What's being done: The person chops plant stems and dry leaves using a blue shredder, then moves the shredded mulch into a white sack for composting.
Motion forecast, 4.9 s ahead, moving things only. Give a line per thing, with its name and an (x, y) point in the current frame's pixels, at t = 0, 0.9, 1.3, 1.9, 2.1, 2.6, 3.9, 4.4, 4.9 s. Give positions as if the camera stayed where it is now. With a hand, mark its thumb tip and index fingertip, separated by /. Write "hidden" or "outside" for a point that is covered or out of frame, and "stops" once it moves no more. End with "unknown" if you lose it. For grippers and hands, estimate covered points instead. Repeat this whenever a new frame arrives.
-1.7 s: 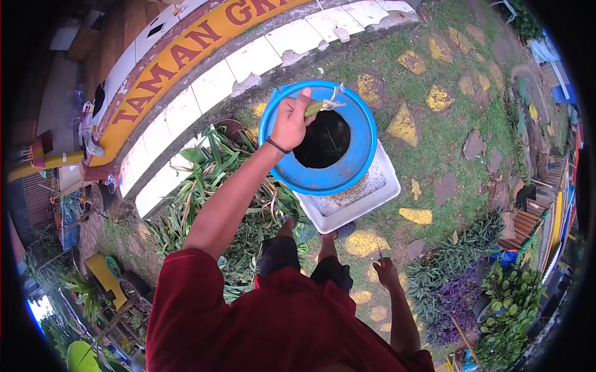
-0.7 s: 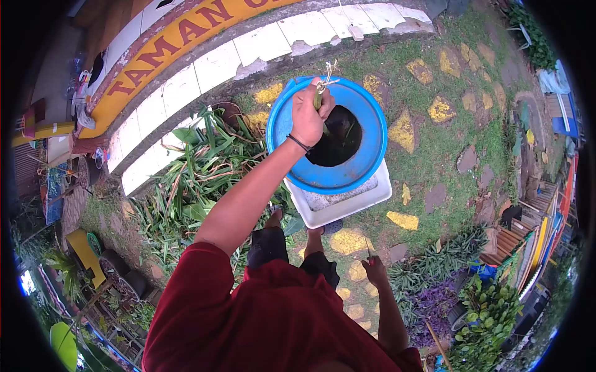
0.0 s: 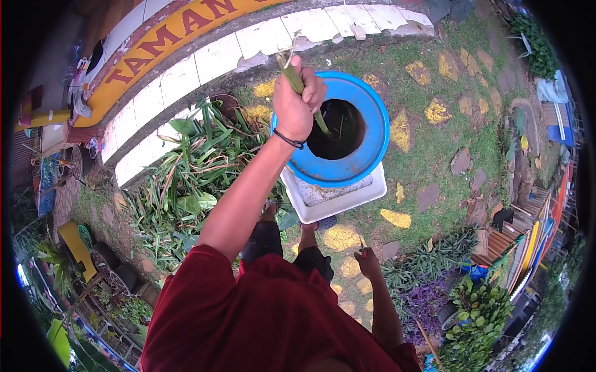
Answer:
long green plant stalk: (312, 107) (188, 219) (228, 203) (390, 189) (387, 204) (389, 202) (338, 157) (365, 173) (394, 231)
blue ring-shaped shredder lid: (331, 128) (331, 128) (331, 128) (331, 128) (331, 128) (331, 128) (240, 167) (182, 174) (202, 165)
red-handled cutting tool: (362, 249) (291, 231) (277, 229) (386, 193) (382, 213) (375, 214) (341, 177) (365, 193) (388, 249)
left hand: (290, 58)/(300, 97) (120, 168)/(122, 217) (180, 161)/(174, 194) (282, 97)/(280, 90) (308, 96)/(305, 91) (311, 90)/(307, 91) (195, 184)/(203, 182) (202, 216)/(212, 222) (339, 129)/(343, 126)
right hand: (355, 253)/(363, 251) (273, 241)/(279, 212) (256, 238)/(267, 222) (373, 189)/(381, 181) (369, 206)/(379, 199) (362, 207)/(371, 201) (326, 184)/(328, 152) (351, 199)/(353, 176) (375, 250)/(381, 234)

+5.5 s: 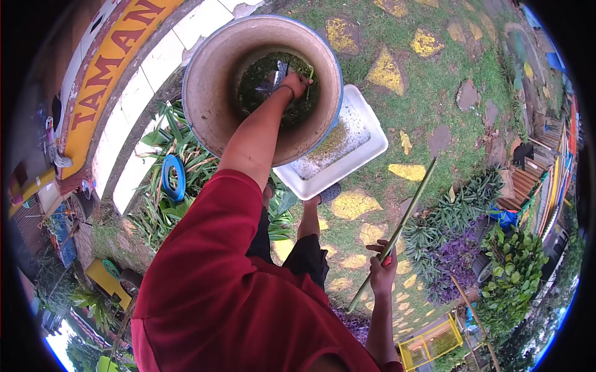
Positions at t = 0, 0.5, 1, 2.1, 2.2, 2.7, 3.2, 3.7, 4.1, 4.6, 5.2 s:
long green plant stalk: (397, 233) (402, 213) (395, 216) (400, 195) (400, 198) (395, 211) (396, 197) (394, 208) (400, 198) (394, 207) (395, 199)
red-handled cutting tool: (386, 259) (395, 241) (388, 245) (393, 226) (393, 228) (387, 237) (388, 226) (386, 235) (392, 225) (386, 234) (387, 227)
green mulch clump with stem scraps: hidden hidden hidden hidden hidden hidden hidden (285, 114) (279, 95) (294, 115) (296, 106)
short green stem scraps: hidden hidden hidden hidden hidden hidden (299, 91) (293, 82) (288, 76) (297, 82) (307, 89)
left hand: (313, 81)/(305, 84) (297, 98)/(288, 96) (308, 97)/(296, 100) (284, 105)/(274, 98) (289, 120)/(290, 100) (292, 121)/(287, 118) (300, 99)/(286, 100) (290, 121)/(288, 113) (292, 90)/(281, 85) (296, 121)/(297, 120) (312, 102)/(301, 103)
right hand: (373, 260)/(379, 243) (381, 242)/(386, 223) (375, 247)/(380, 227) (379, 229)/(383, 208) (379, 231)/(383, 210) (374, 238)/(379, 220) (376, 227)/(380, 208) (373, 235)/(378, 217) (380, 227)/(384, 207) (373, 235)/(378, 217) (375, 228)/(379, 210)

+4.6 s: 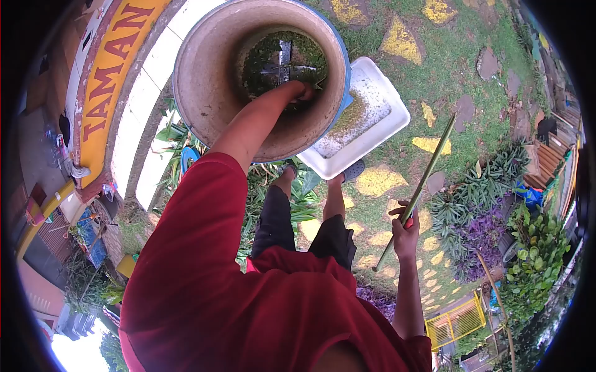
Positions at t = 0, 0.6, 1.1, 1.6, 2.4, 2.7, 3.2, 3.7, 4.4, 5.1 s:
long green plant stalk: (418, 193) (419, 185) (422, 181) (427, 200) (421, 212) (418, 210) (402, 197) (396, 197) (401, 196) (414, 207)
red-handled cutting tool: (409, 221) (410, 215) (415, 212) (421, 225) (413, 237) (410, 235) (399, 220) (392, 220) (398, 216) (407, 225)
green mulch clump with stem scraps: (305, 95) (305, 87) (292, 96) (371, 160) (325, 136) (325, 136) (325, 136) (325, 136) (325, 136) hidden
short green stem scraps: (302, 61) (314, 67) (264, 64) (378, 127) (360, 138) (312, 142) (209, 205) (191, 210) hidden hidden
left hand: (309, 101)/(310, 99) (321, 80)/(310, 82) (284, 82)/(277, 86) (397, 157)/(360, 159) (390, 171)/(375, 173) (358, 164)/(352, 179) (239, 205)/(257, 217) (179, 175)/(200, 176) (191, 189)/(174, 179) (299, 82)/(309, 60)
right hand: (395, 223)/(400, 203) (397, 216)/(401, 196) (402, 216)/(407, 194) (406, 229)/(413, 211) (400, 239)/(406, 224) (397, 236)/(404, 220) (384, 221)/(389, 205) (379, 223)/(383, 204) (385, 219)/(388, 201) (395, 227)/(401, 210)

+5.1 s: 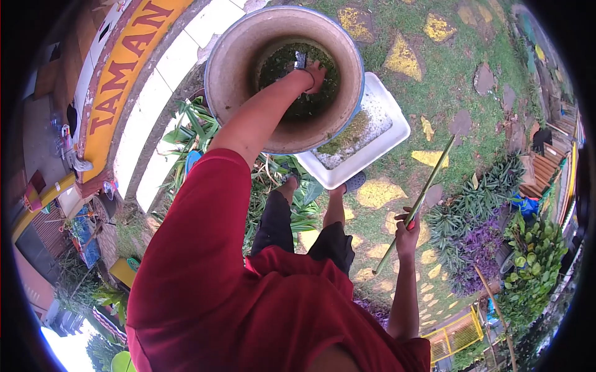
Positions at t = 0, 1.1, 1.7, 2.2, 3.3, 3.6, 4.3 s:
left hand: (313, 90)/(323, 71) (315, 111)/(312, 101) (298, 117)/(296, 115) (319, 93)/(314, 82) (284, 92)/(276, 88) (292, 114)/(284, 90) (286, 117)/(284, 111)

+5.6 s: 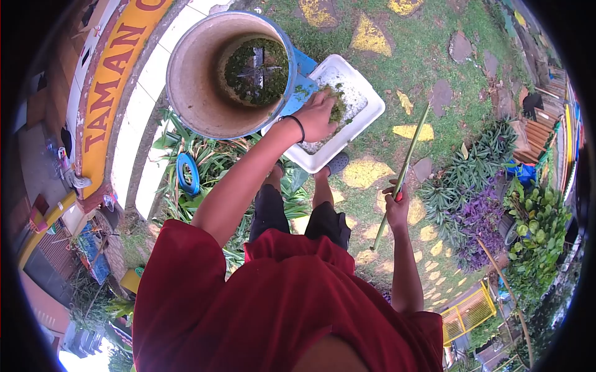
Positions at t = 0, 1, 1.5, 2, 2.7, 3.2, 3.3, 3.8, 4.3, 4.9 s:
long green plant stalk: (403, 176) (392, 173) (383, 164) (378, 163) (378, 159) (380, 154) (378, 155) (377, 156) (378, 155) (371, 150)
red-handled cutting tool: (399, 195) (388, 194) (379, 186) (375, 185) (377, 179) (378, 175) (377, 176) (375, 178) (377, 176) (371, 170)
left hand: (335, 124)/(330, 98) (259, 97)/(271, 87) (248, 98)/(252, 88) (273, 95)/(265, 90) (269, 106)/(268, 101) (266, 105)/(266, 104) (265, 104)/(265, 103) (266, 104)/(266, 102) (262, 102)/(264, 99) (262, 104)/(260, 101)
right hand: (388, 196)/(391, 181) (378, 197)/(381, 181) (369, 189)/(371, 173) (366, 188)/(368, 172) (367, 182)/(368, 167) (369, 179)/(370, 163) (368, 180)/(368, 164) (366, 181)/(367, 167) (367, 179)/(368, 164) (362, 173)/(363, 159)

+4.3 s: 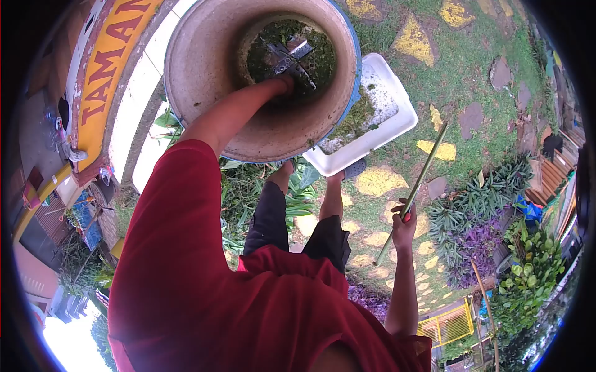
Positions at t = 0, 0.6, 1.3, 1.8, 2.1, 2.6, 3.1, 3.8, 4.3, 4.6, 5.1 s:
long green plant stalk: (413, 193) (408, 186) (415, 188) (420, 185) (424, 189) (419, 196) (413, 208) (419, 197) (412, 193) stops
red-handled cutting tool: (407, 216) (403, 209) (407, 211) (412, 210) (414, 214) (409, 219) (405, 228) (410, 219) (404, 215) stops
handful of shredded green mulch: hidden (293, 93) (301, 78) (340, 147) hidden hidden hidden hidden hidden hidden hidden
left hand: (287, 96)/(288, 92) (287, 99)/(284, 94) (319, 70)/(301, 75) (353, 155)/(349, 143) (371, 199)/(382, 159) (281, 83)/(274, 78) (286, 97)/(285, 94) (290, 87)/(289, 87) (310, 57)/(314, 52) (312, 81)/(325, 64) (308, 87)/(316, 77)
right hand: (396, 217)/(401, 201) (392, 210)/(396, 194) (397, 212)/(400, 196) (400, 210)/(405, 192) (401, 215)/(407, 197) (398, 219)/(403, 203) (394, 227)/(401, 213) (399, 218)/(405, 202) (393, 215)/(397, 199) stops

